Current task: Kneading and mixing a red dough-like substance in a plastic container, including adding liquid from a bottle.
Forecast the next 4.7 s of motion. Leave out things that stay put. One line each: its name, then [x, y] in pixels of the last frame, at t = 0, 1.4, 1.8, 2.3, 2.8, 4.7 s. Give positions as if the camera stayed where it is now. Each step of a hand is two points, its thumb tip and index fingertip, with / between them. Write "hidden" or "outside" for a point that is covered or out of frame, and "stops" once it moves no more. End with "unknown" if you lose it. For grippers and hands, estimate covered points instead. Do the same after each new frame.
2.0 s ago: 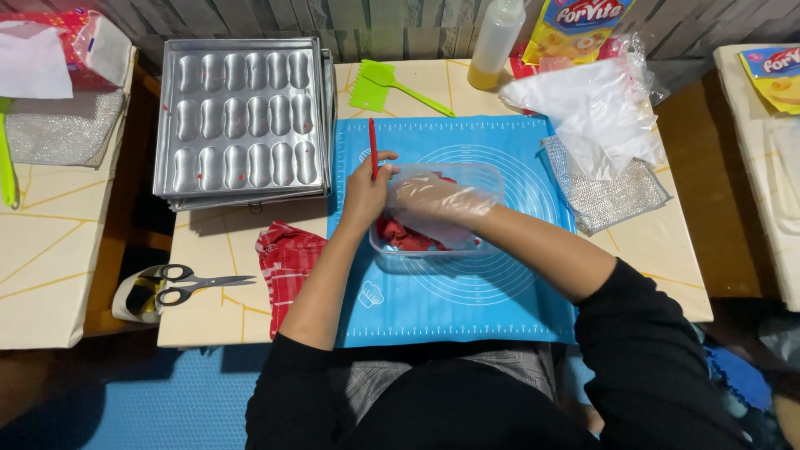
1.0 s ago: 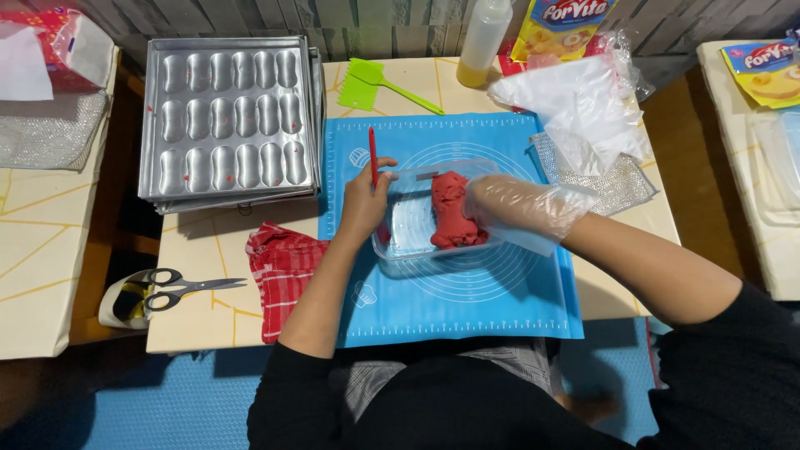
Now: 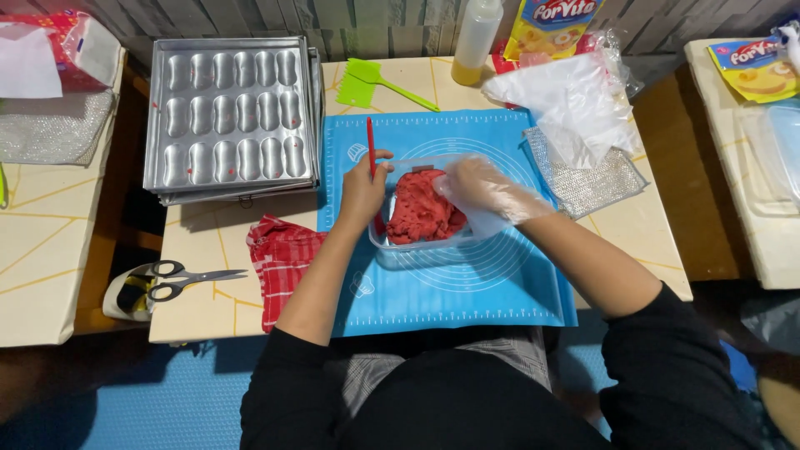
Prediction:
red dough: [422, 209] [406, 236] [416, 220] [411, 234] [422, 234] [436, 224]
left hand: [384, 164]/[394, 155] [382, 170]/[391, 159] [382, 168]/[391, 156] [383, 171]/[392, 157] [384, 171]/[392, 157] [402, 185]/[395, 167]
right hand: [432, 184]/[444, 180] [395, 220]/[396, 216] [425, 211]/[425, 191] [420, 248]/[422, 238] [395, 239]/[395, 226] [479, 175]/[423, 157]

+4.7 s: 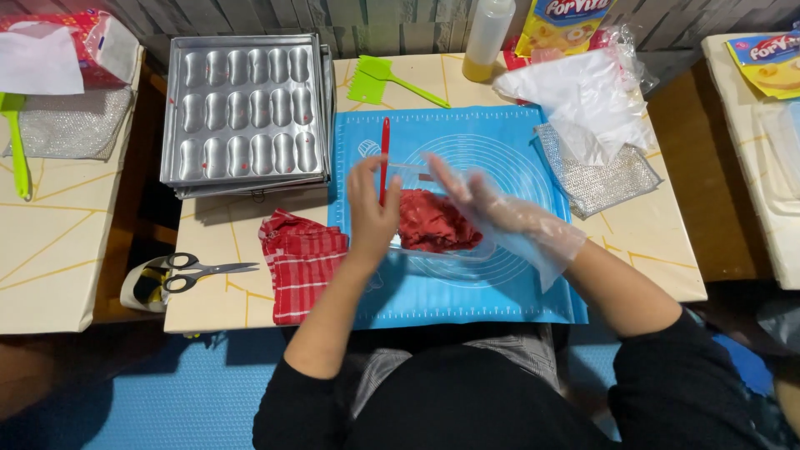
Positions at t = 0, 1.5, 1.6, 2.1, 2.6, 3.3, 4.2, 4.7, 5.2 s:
red dough: [436, 221] [421, 222] [404, 221] [409, 233] [421, 231] [454, 216] [425, 219] [417, 217] [422, 223]
red spatula: [384, 175] [379, 179] [378, 179] [377, 182] [380, 189] [372, 183] [366, 185] [370, 188] [396, 183]
left hand: [403, 183]/[396, 165] [392, 162]/[399, 166] [390, 164]/[398, 167] [387, 170]/[397, 168] [388, 179]/[397, 171] [378, 172]/[389, 164] [374, 174]/[384, 168] [375, 176]/[385, 173] [401, 175]/[403, 175]
right hand: [477, 171]/[423, 155] [409, 229]/[388, 202] [413, 234]/[388, 199] [385, 243]/[398, 214] [405, 222]/[400, 200] [463, 212]/[466, 194] [450, 236]/[418, 185] [433, 211]/[427, 190] [449, 201]/[435, 195]

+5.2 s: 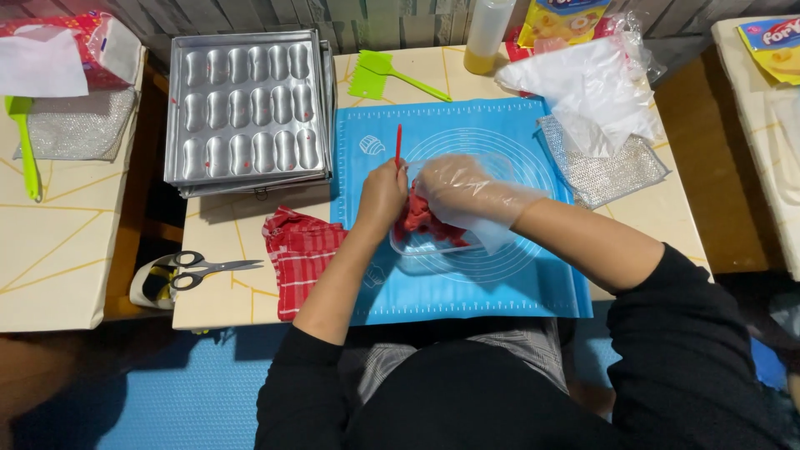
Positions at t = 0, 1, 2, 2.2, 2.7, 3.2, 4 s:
red dough: [425, 217] [472, 200] [427, 206] [426, 210] [428, 203] [450, 213] [419, 212]
red spatula: [399, 177] [389, 181] [384, 179] [383, 181] [381, 179] stops
left hand: [404, 170]/[405, 170] [398, 170]/[403, 166] [392, 167]/[401, 166] [391, 167]/[399, 167] [392, 168]/[398, 166] [390, 165]/[395, 164] [387, 164]/[393, 164]
right hand: [452, 195]/[438, 189] [493, 192]/[493, 184] [434, 216]/[448, 187] [414, 221]/[424, 196] [433, 212]/[432, 163] [463, 196]/[456, 176] [415, 193]/[419, 181]

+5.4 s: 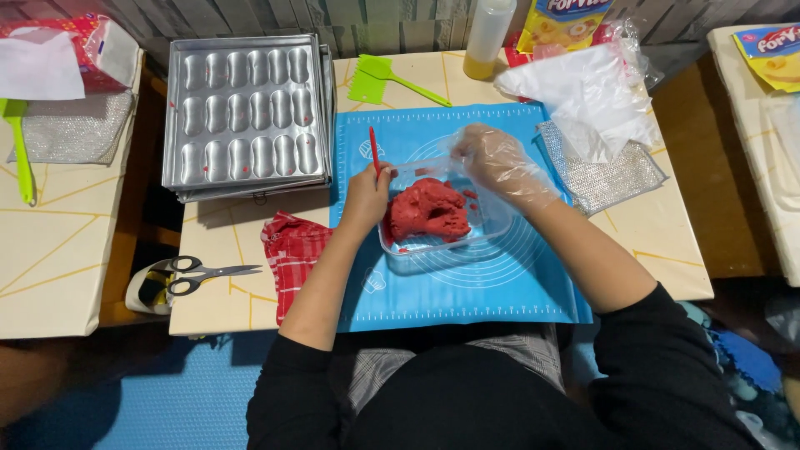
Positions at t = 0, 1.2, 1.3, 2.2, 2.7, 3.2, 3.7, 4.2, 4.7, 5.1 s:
red dough: [429, 210] [445, 212] [446, 214] [434, 202] [467, 217] [467, 217] [467, 217] [467, 217] [445, 215] [431, 199]
red spatula: [379, 183] [381, 182] [383, 179] [383, 178] [382, 185] [428, 193] [428, 193] [428, 193] [385, 195] [380, 192]
left hand: [387, 168]/[393, 170] [391, 168]/[396, 168] [393, 168]/[396, 168] [393, 173]/[398, 171] [394, 173]/[397, 168] [410, 206]/[401, 194] [560, 259]/[560, 262] [473, 196]/[466, 175] [397, 188]/[391, 166] [389, 183]/[389, 170]
right hand: [459, 149]/[461, 156] [456, 218]/[452, 193] [460, 222]/[447, 190] [396, 235]/[403, 234] [490, 183]/[470, 168] [607, 131]/[541, 92] [586, 133]/[532, 95] [493, 153]/[483, 153] [431, 247]/[433, 185] [439, 225]/[427, 174]

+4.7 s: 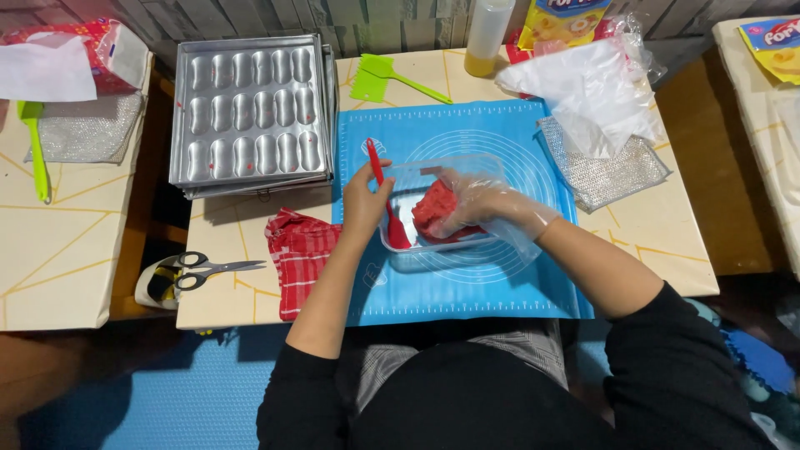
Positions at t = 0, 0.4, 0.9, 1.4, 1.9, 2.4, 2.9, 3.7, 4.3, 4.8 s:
red dough: [441, 210] [427, 194] [449, 209] [434, 224] [428, 218] [428, 230] [418, 231] [441, 190] [423, 220] [430, 215]
red spatula: [384, 191] [378, 188] [377, 187] [378, 188] [378, 188] [375, 162] stops
left hand: [395, 184]/[390, 163] [387, 179]/[387, 167] [386, 179]/[388, 168] [385, 177]/[390, 169] [387, 175]/[392, 164] [387, 157]/[396, 139] [386, 163]/[395, 147] [388, 166]/[395, 158] stops
right hand: [427, 242]/[431, 181] [436, 220]/[424, 169] [459, 172]/[454, 163] [453, 246]/[453, 232] [441, 220]/[433, 215] [407, 213]/[409, 213] [448, 234]/[396, 222] [437, 200]/[453, 160] [433, 237]/[430, 203] [471, 184]/[478, 185]

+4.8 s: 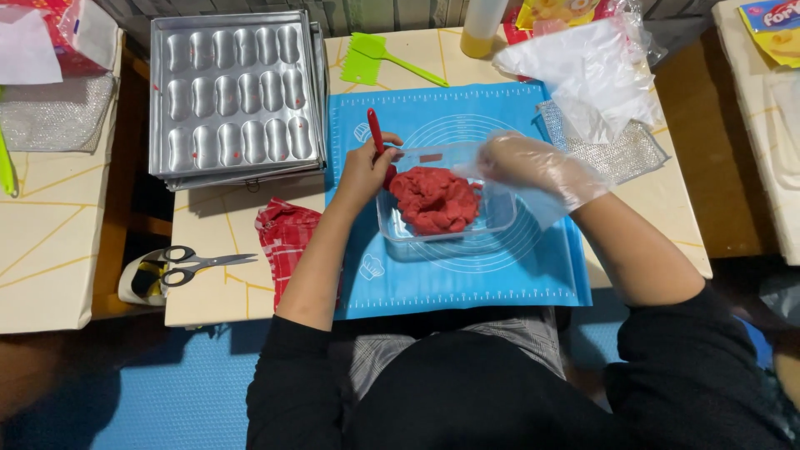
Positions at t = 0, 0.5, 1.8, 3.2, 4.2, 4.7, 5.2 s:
red dough: [434, 200] [434, 200] [434, 202] [456, 183] [452, 201] [433, 200] [437, 177]
right hand: [473, 170]/[479, 171] [468, 189]/[468, 196] [464, 187]/[461, 191] [467, 182]/[466, 184] [455, 206]/[470, 175] [424, 227]/[427, 169] [440, 192]/[440, 169]

